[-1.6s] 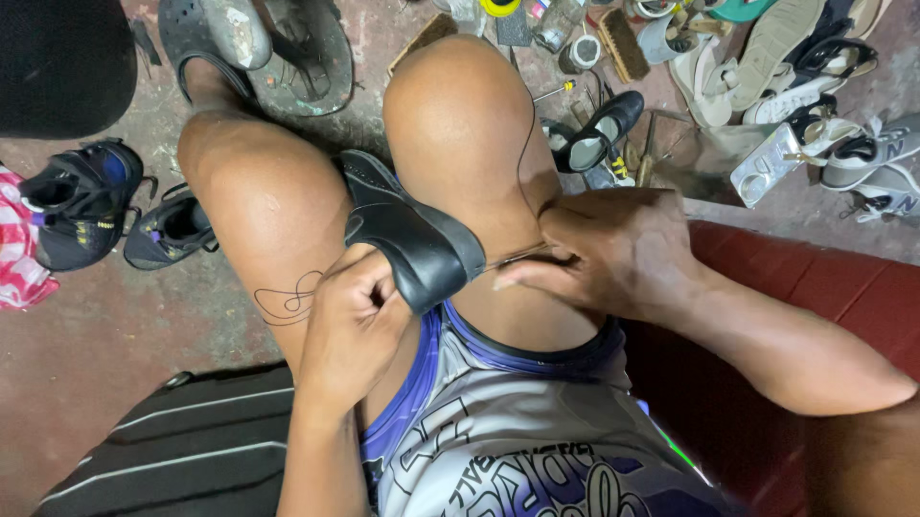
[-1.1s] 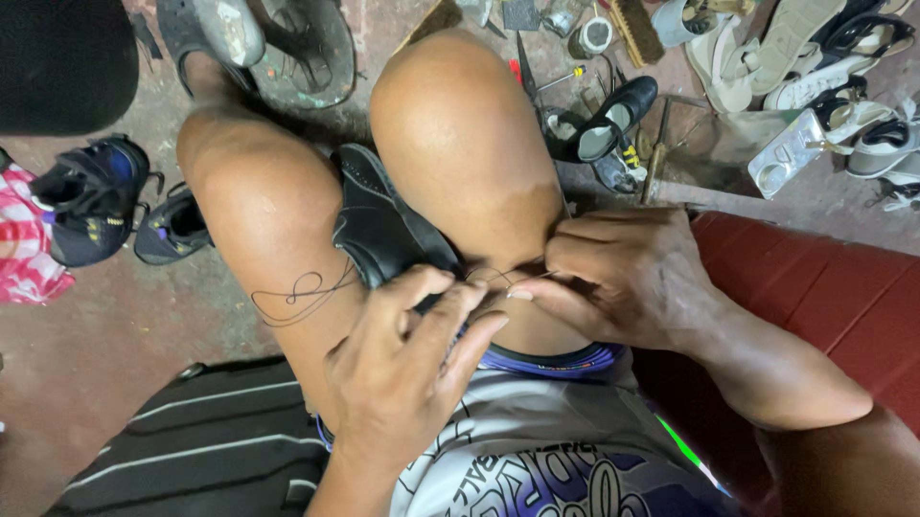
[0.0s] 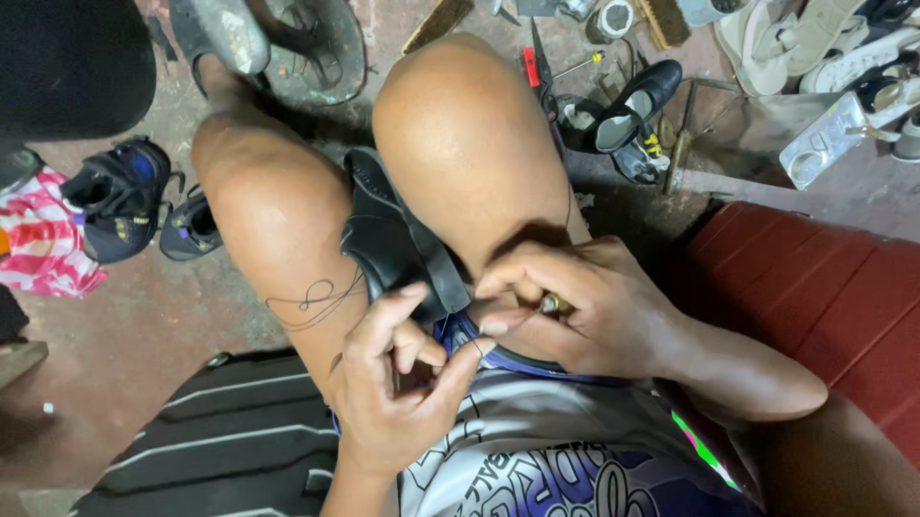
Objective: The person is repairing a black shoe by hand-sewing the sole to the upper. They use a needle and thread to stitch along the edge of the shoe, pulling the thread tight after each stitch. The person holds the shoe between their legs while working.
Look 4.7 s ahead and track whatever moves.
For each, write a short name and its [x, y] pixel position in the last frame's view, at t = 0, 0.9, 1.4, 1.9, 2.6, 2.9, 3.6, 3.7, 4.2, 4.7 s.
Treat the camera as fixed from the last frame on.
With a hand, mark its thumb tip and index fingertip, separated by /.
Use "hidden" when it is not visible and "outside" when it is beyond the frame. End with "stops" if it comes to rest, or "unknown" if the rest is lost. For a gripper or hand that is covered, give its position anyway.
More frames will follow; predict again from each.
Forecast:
black leather strap shoe: [397, 241] [397, 241] [386, 235] [391, 237] [401, 246] [395, 243] [429, 245] [438, 241] [429, 243] [428, 250]
stitching awl: [546, 306] [530, 268] [591, 323] [550, 315] [492, 303] [491, 290] [549, 266] [555, 261] [581, 286] [567, 286]
black thread: [316, 300] [280, 304] [304, 296] [315, 294] [305, 295] [326, 283] [289, 291] [293, 288] [293, 281] [287, 289]
left hand: [485, 339]/[406, 287] [402, 319]/[372, 269] [497, 336]/[454, 261] [517, 343]/[418, 240] [390, 302]/[377, 282] [388, 311]/[348, 360] [436, 296]/[417, 259] [450, 293]/[434, 282] [424, 283]/[400, 298] [427, 306]/[415, 291]
right hand: [493, 324]/[492, 290] [507, 299]/[503, 273] [535, 352]/[549, 345] [727, 67]/[752, 41] [458, 342]/[455, 253] [438, 316]/[434, 247] [485, 303]/[481, 221] [494, 301]/[486, 223] [538, 324]/[527, 194] [528, 302]/[534, 292]

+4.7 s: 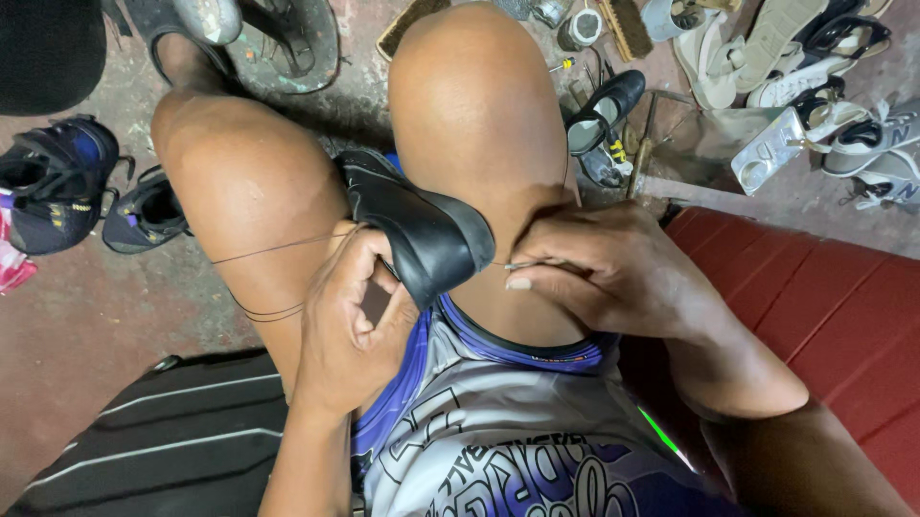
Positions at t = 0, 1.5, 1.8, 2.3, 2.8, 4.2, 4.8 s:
black leather strap shoe: [417, 227] [367, 183] [369, 182] [363, 177] [352, 183] [350, 195] [351, 191]
stitching awl: [553, 266] [558, 240] [478, 241] [461, 232] [450, 239] [458, 231] [455, 229]
black thread: [266, 273] [252, 255] [259, 260] stops
left hand: [415, 285]/[402, 270] [383, 245]/[385, 227] [390, 244]/[390, 230] [399, 247]/[388, 222] [401, 255]/[381, 246] [408, 261]/[402, 251] [402, 259]/[401, 243]
right hand: [516, 281]/[521, 271] [537, 235]/[523, 210] [486, 241]/[464, 213] [485, 237]/[461, 213] [515, 272]/[454, 226] [456, 247]/[492, 215] [456, 241]/[493, 223]

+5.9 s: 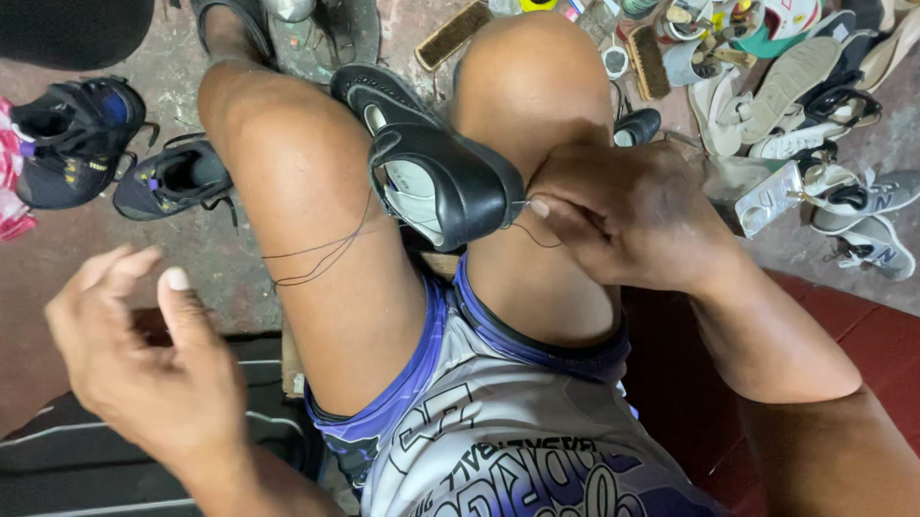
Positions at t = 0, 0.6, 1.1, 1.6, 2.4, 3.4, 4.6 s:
black leather strap shoe: [431, 165] [446, 160] [438, 178] [441, 175] [422, 184] [442, 151] [433, 165]
stitching awl: [539, 204] [561, 205] [519, 231] [523, 229] [584, 219] hidden [605, 241]
black thread: [313, 258] [362, 211] [280, 263] [286, 248] [350, 230] [320, 238] [315, 253]
left hand: [177, 269]/[175, 245] [320, 229]/[341, 242] [438, 241]/[436, 248] [423, 257]/[419, 266] [367, 288]/[357, 274] [479, 242]/[473, 235] [509, 288]/[415, 182]
right hand: [542, 204]/[548, 203] [528, 214]/[539, 204] [520, 246]/[533, 229] [557, 258]/[541, 225] [559, 232]/[625, 227] [507, 275]/[569, 241] [522, 233]/[534, 221]

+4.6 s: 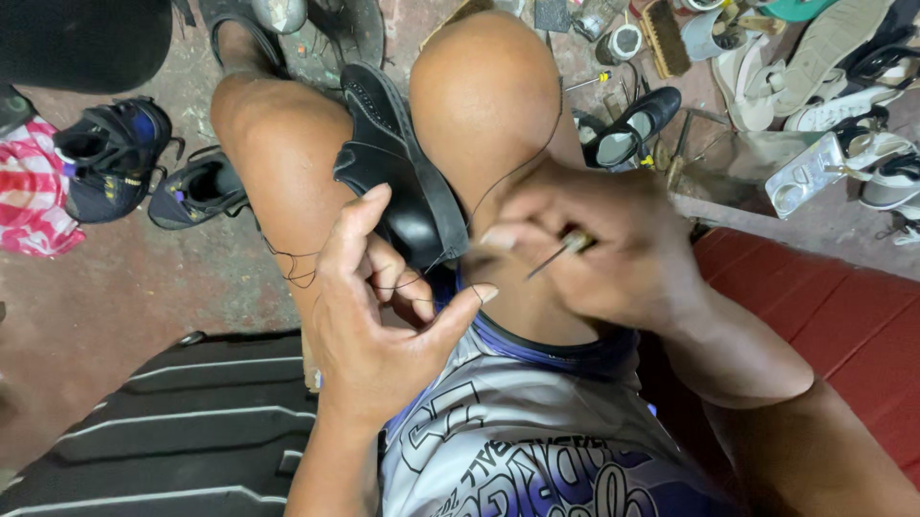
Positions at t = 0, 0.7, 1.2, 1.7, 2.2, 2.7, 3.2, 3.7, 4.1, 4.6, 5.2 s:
black leather strap shoe: [400, 172] [397, 171] [394, 161] [396, 181] [407, 174] [419, 194] [440, 185] [419, 180] [415, 193] [410, 194] [385, 180]
stitching awl: [571, 244] [750, 31] [608, 152] [483, 257] [500, 231] [518, 238] [566, 234] [524, 232] [572, 224] [541, 238] [453, 249]
black thread: [295, 264] [303, 265] [303, 263] [311, 257] [329, 254] [283, 241] [314, 259] [325, 205] [323, 215] [315, 216] [328, 226]
left hand: [484, 293]/[377, 192] [488, 301]/[386, 193] [472, 291]/[391, 194] [383, 272]/[362, 292] [167, 284]/[164, 298] [412, 247]/[396, 241] [223, 269]/[216, 269] [441, 238]/[436, 240] [425, 239]/[427, 246] [413, 238]/[387, 246] [415, 264]/[424, 251]
right hand: [486, 238]/[498, 226] [719, 18]/[729, 28] [507, 279]/[477, 239] [432, 294]/[437, 207] [445, 257]/[451, 185] [459, 272]/[460, 196] [498, 266]/[503, 184] [463, 262]/[463, 180] [510, 281]/[504, 146] [511, 258]/[525, 247] [394, 243]/[427, 247]

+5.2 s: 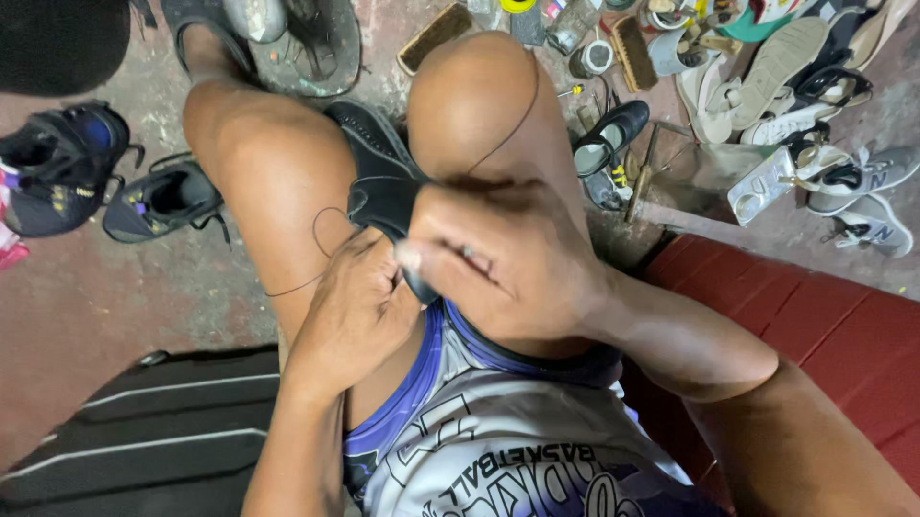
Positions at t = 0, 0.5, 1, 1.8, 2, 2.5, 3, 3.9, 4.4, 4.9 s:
black leather strap shoe: [382, 184] [392, 206] [420, 209] [412, 194] [411, 188] [407, 184] [400, 192] [422, 203] stops
stitching awl: [467, 257] [490, 209] [518, 231] [555, 259] [512, 252] [491, 245] [472, 253] [560, 248] [509, 265] [505, 262]
black thread: [322, 233] [319, 238] [325, 238] [324, 223] [324, 223] [324, 223] [324, 223] [282, 300] [297, 287] [289, 275]
left hand: [416, 271]/[425, 257] [410, 258]/[430, 252] [436, 265]/[434, 246] [435, 265]/[430, 247] [440, 268]/[429, 256] [449, 268]/[404, 278] [451, 270]/[408, 278] [423, 281]/[419, 277] [417, 263]/[421, 266] [416, 283]/[407, 290]
right hand: [406, 252]/[440, 255] [431, 205]/[465, 225] [668, 127]/[622, 140] [534, 256]/[505, 239] [541, 259]/[504, 236] [529, 251]/[499, 235] [481, 248]/[496, 240] [522, 254]/[537, 242] [515, 273]/[521, 263] [527, 270]/[523, 256]

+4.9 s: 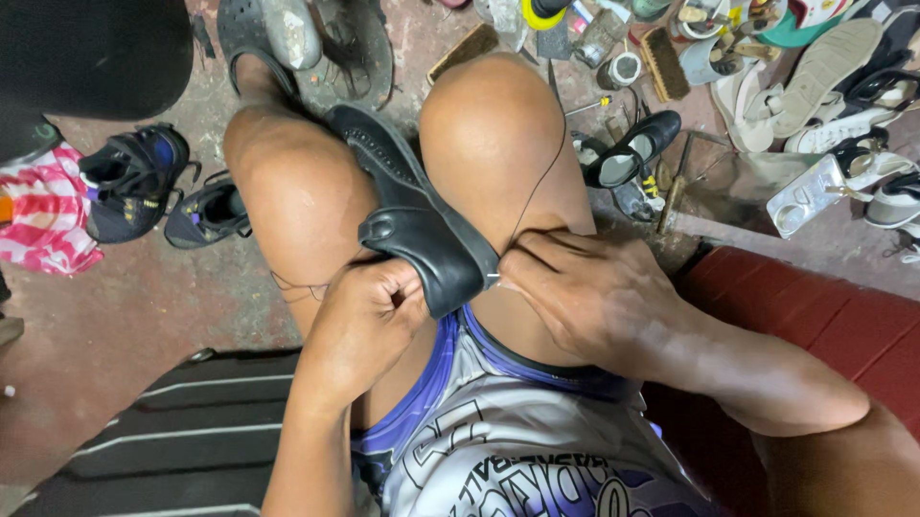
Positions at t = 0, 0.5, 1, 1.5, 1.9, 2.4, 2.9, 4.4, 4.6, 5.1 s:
black leather strap shoe: [420, 218] [410, 217] [394, 207] [408, 207] [387, 199] [391, 197] [377, 198] [397, 215] [391, 202] [391, 210]
stitching awl: [497, 277] [549, 250] [565, 278] [534, 283] [542, 272] [517, 280] [577, 299] [502, 280] [498, 264] [506, 260]
black thread: [299, 289] [294, 284] [327, 280] [306, 277] [315, 285] [297, 284] [312, 283] [293, 285] [321, 267] [273, 280]
left hand: [417, 297]/[408, 304] [420, 289]/[425, 275] [492, 331]/[472, 294] [413, 296]/[400, 278] [475, 298]/[469, 252] [411, 272]/[410, 274] [456, 313]/[449, 238] [398, 287]/[383, 284] [275, 309]/[257, 348] [392, 280]/[375, 251]
right hand: [519, 286]/[514, 271] [513, 281]/[595, 249] [529, 299]/[586, 276] [489, 326]/[497, 274] [498, 303]/[498, 263] [486, 309]/[489, 249] [537, 336]/[542, 319] [446, 313]/[450, 244] [438, 291]/[438, 229] [454, 292]/[447, 225]

